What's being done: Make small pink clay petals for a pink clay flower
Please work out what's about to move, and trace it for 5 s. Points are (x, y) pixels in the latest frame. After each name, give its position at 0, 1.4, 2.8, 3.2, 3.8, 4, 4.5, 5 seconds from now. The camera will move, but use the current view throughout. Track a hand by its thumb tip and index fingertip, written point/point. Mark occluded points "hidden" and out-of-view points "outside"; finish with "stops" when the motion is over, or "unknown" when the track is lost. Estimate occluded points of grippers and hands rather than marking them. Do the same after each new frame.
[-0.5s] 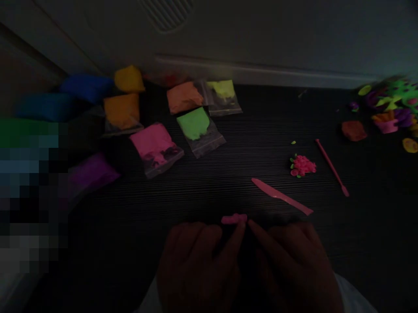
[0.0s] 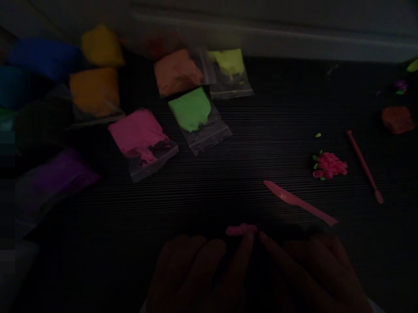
small pink clay piece: (242, 230) (240, 230) (238, 231) (237, 231) (236, 231) (235, 232) stops
left hand: (231, 267)/(250, 243) (228, 266)/(241, 240) (222, 273)/(230, 247) (219, 272)/(230, 243) (221, 278)/(230, 250) (221, 278)/(230, 248) (218, 277)/(227, 247) (218, 281)/(225, 253)
right hand: (274, 266)/(262, 238) (271, 268)/(259, 239) (268, 272)/(253, 241) (262, 269)/(250, 240) (257, 272)/(244, 240) (255, 273)/(242, 242) (258, 270)/(246, 238) (251, 272)/(237, 239)

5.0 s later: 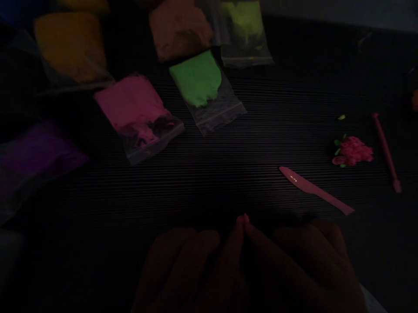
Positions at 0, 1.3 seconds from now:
right hand: (263, 260)/(250, 227) (254, 264)/(236, 236)

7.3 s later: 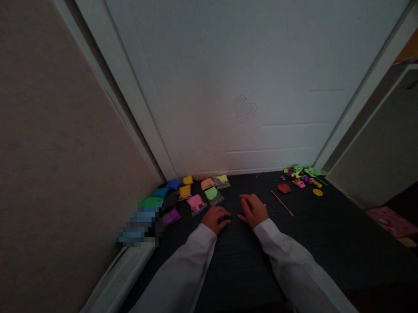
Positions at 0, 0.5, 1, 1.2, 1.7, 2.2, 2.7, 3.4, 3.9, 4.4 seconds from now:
bag of pink clay: (197, 204) (194, 201) (193, 200) (193, 200) (211, 206) (216, 207) (217, 205) (214, 207) (214, 210) (213, 213)
left hand: (230, 222)/(230, 215) (204, 211)/(200, 208) (207, 193)/(206, 189) (198, 208)/(195, 210) (210, 205)/(209, 207) (214, 211)/(210, 214) (218, 210)/(217, 214) (212, 208)/(211, 201) (214, 211)/(212, 203) (213, 211)/(214, 207)
right hand: (245, 202)/(240, 198) (245, 206)/(240, 199) (247, 204)/(247, 192) (245, 206)/(245, 193) (217, 212)/(212, 204) (213, 219)/(213, 215) (220, 212)/(220, 215) (223, 209)/(220, 207) (221, 215)/(218, 212) (218, 219)/(215, 218)

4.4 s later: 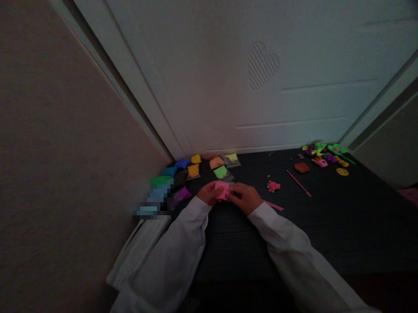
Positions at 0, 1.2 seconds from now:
bag of pink clay: (223, 190) (207, 180)
left hand: (224, 189)/(224, 185) (207, 177)/(207, 175)

